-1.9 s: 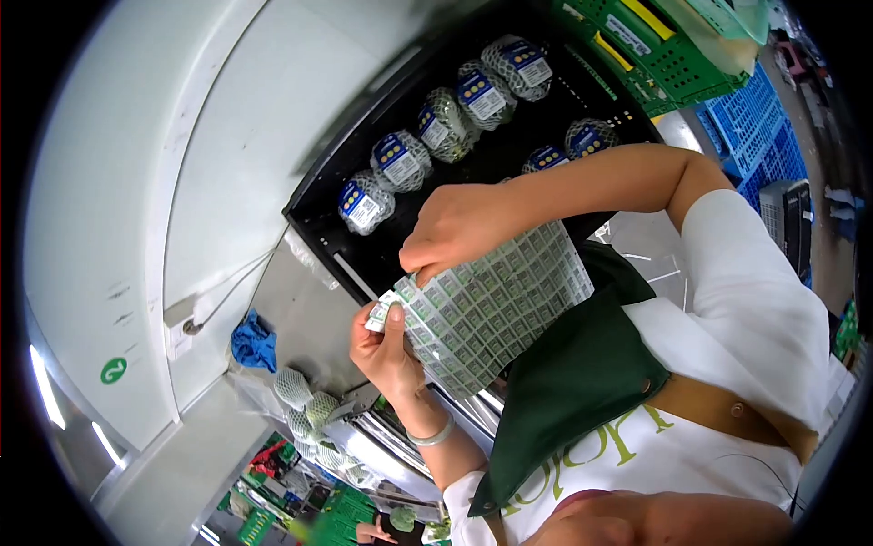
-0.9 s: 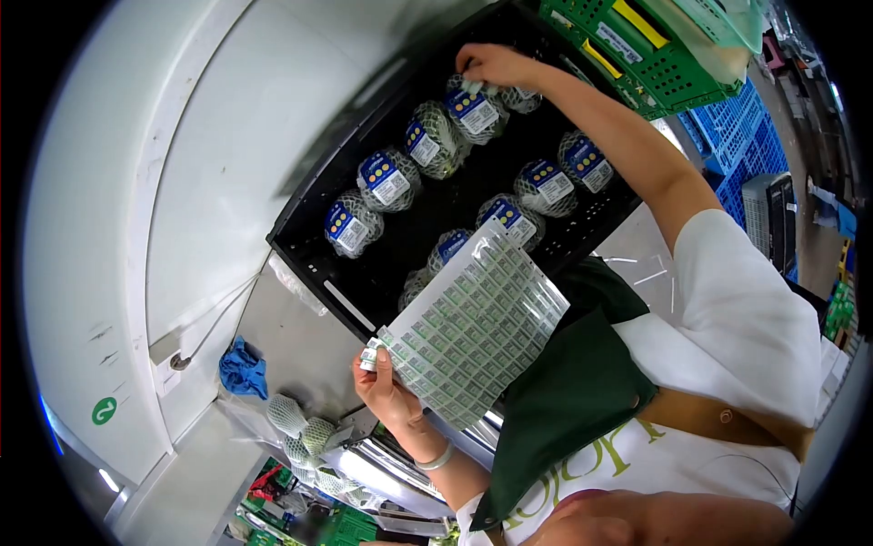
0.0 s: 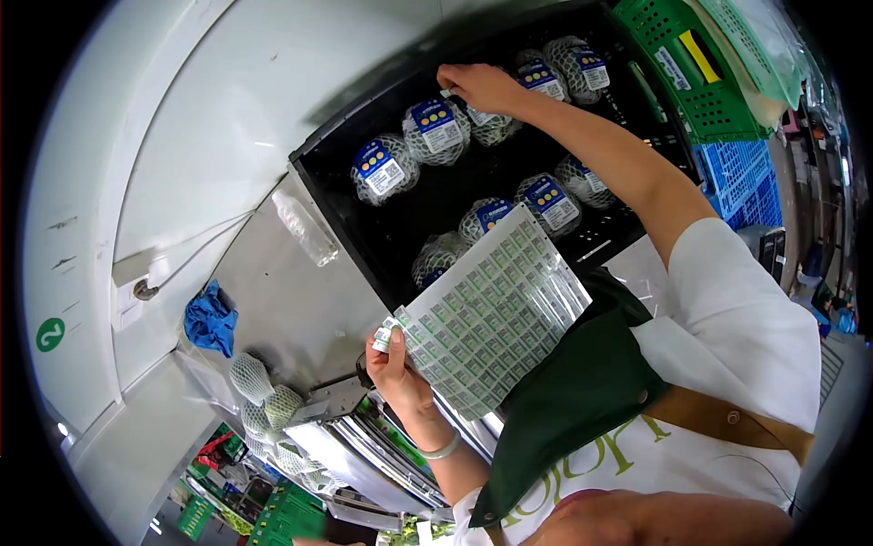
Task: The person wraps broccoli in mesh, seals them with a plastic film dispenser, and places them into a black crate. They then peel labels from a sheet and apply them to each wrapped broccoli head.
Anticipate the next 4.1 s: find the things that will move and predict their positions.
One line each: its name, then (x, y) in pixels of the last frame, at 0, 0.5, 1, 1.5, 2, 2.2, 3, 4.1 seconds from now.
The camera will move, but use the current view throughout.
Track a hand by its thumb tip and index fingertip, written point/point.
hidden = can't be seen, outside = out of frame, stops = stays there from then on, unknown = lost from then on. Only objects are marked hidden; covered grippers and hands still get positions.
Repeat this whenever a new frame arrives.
sheet of green and white labels: (488, 314) (478, 319) (442, 340) (491, 312) (534, 292) (540, 285) (485, 337) (487, 336)
small sticker labels: (447, 93) (507, 117) (565, 147) hidden hidden hidden hidden hidden
left hand: (393, 331)/(392, 328) (393, 328)/(390, 324) (346, 379)/(345, 372) (388, 331)/(383, 329) (437, 289)/(433, 284) (449, 279)/(447, 270) (374, 373)/(380, 364) (420, 344)/(410, 344)
right hand: (457, 91)/(446, 84) (474, 83)/(459, 78) (565, 142)/(560, 133) (582, 141)/(570, 136) (619, 140)/(610, 127) (546, 196)/(534, 168) (524, 179)/(532, 174) (400, 334)/(400, 321)

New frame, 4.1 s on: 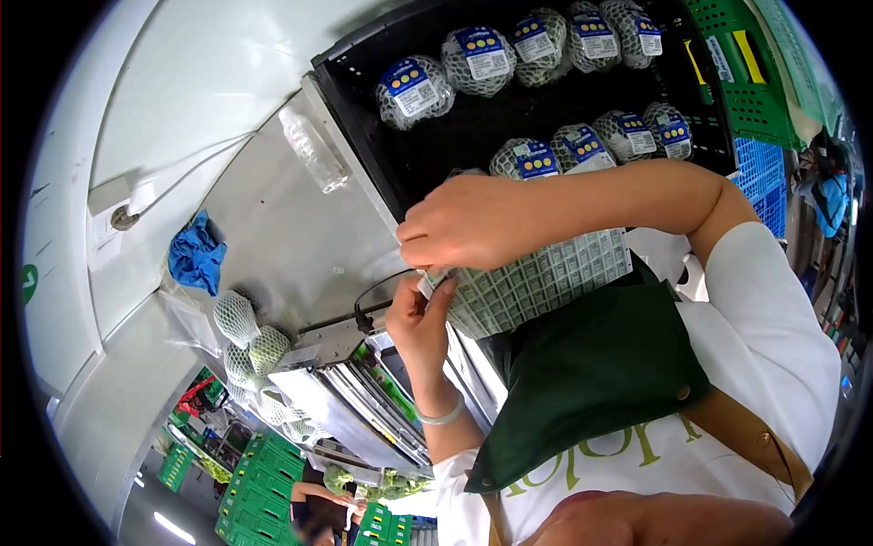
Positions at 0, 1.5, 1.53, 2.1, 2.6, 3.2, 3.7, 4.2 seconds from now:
sheet of green and white labels: (532, 280) (474, 266) (478, 267) (483, 265) (459, 300) (345, 315) (323, 275) (323, 275)
small sticker labels: hidden hidden hidden hidden hidden (466, 27) (401, 53) hidden
left hand: (448, 284)/(437, 283) (434, 247)/(399, 214) (444, 246)/(414, 216) (462, 235)/(449, 234) (435, 249)/(423, 246) (304, 271)/(299, 272) (438, 105)/(414, 80) (455, 123)/(417, 88)
right hand: (435, 268)/(436, 252) (489, 220)/(486, 196) (490, 218)/(491, 194) (510, 209)/(530, 192) (492, 218)/(478, 211) (469, 23)/(475, 27) (408, 46)/(410, 42) (395, 73)/(392, 65)

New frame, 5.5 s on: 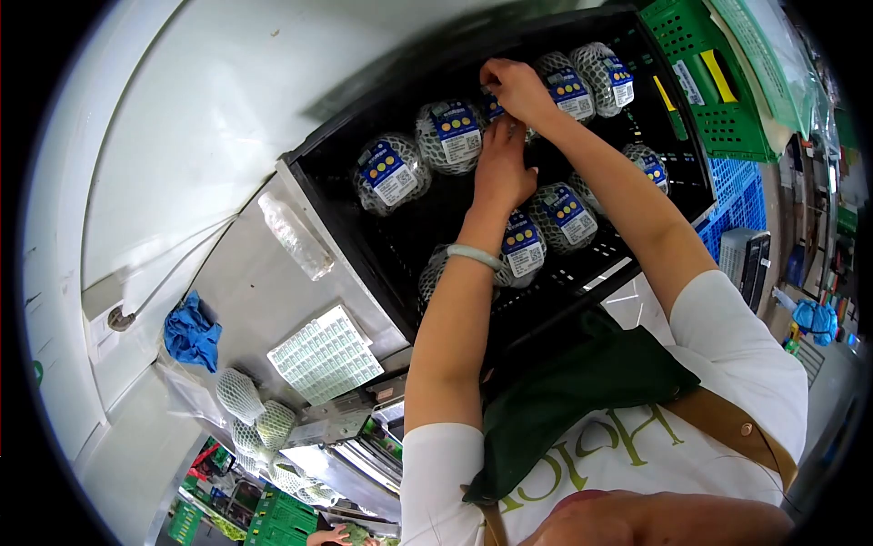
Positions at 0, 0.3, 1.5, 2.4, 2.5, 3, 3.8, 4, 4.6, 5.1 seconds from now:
broccoli in white mesh: hidden hidden outside (376, 542) outside (373, 521) (362, 509) stops
bare broccoli head: hidden hidden (563, 505) (563, 505) (563, 505) (563, 505) (563, 505) (559, 508) (468, 518) (468, 518)
left hand: (533, 169)/(523, 119) (531, 164)/(523, 119) (441, 513)/(426, 515) (384, 542)/(377, 535) outside/(376, 541) (385, 516)/(371, 520) (569, 520)/(581, 514) (553, 524)/(566, 518) outside (431, 507)/(435, 508)
right hand: (492, 83)/(484, 79) (492, 90)/(489, 77) (484, 244)/(463, 222) (415, 523)/(411, 526) (401, 538)/(387, 540) (391, 507)/(363, 521) outside outside (464, 536)/(461, 538) (373, 467)/(366, 458)

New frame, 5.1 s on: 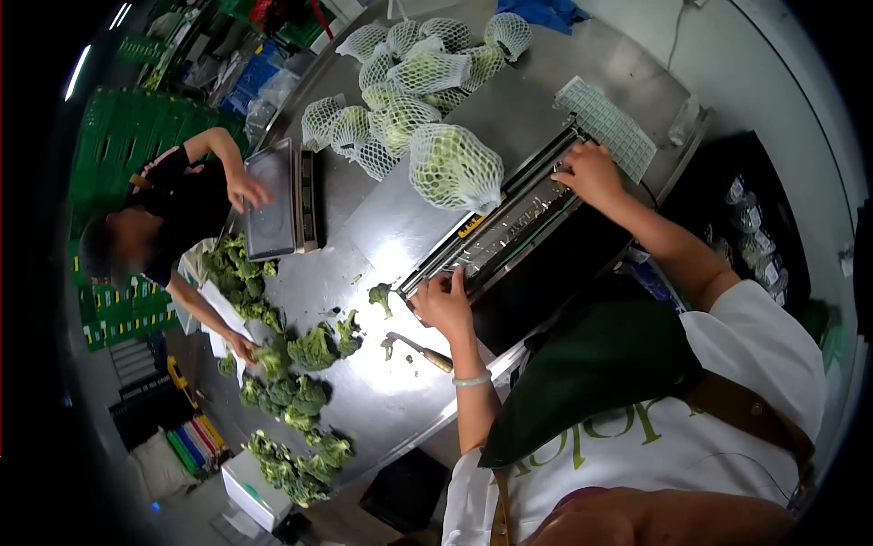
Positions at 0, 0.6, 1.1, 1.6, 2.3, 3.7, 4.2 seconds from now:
broccoli in white mesh: (454, 167) (454, 167) (462, 178) (548, 273) (559, 290) (686, 317) (758, 216)
clear plastic film: (511, 225) (429, 144) (468, 197) (555, 227) (555, 295) (634, 320) (737, 219)
left hand: (456, 272)/(447, 279) (344, 172)/(356, 173) (478, 217)/(418, 169) (505, 274)/(534, 283) (511, 309)/(507, 318) (639, 229)/(621, 203) (751, 196)/(743, 174)
right hand: (558, 176)/(570, 168) (488, 69)/(490, 79) (499, 200)/(467, 145) (572, 254)/(587, 273) (600, 242)/(615, 249) (750, 326)/(731, 268) (779, 227)/(772, 206)

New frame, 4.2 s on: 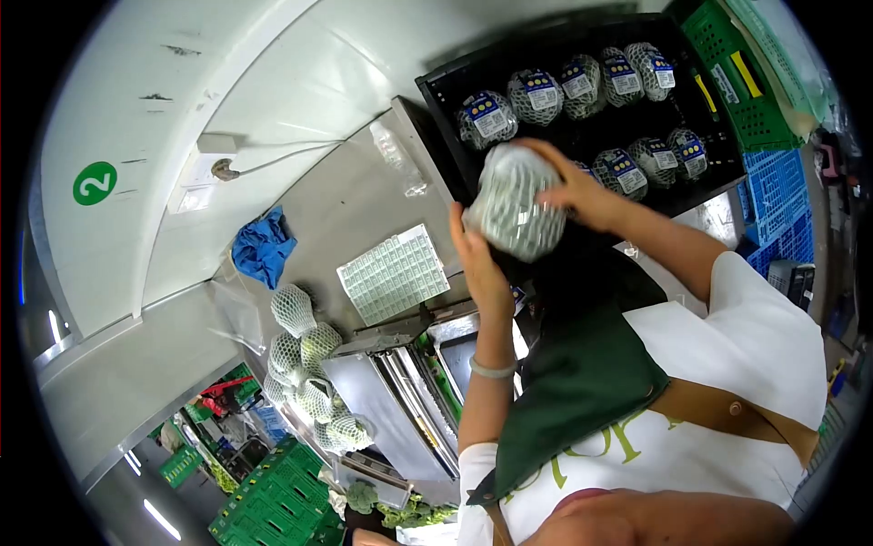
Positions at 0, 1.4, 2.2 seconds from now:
clear plastic film: (518, 202) hidden (430, 452)
left hand: (480, 230)/(452, 209) (383, 465)/(365, 464) (454, 489)/(461, 487)
right hand: (539, 202)/(515, 147) (402, 458)/(363, 457) (410, 416)/(418, 409)

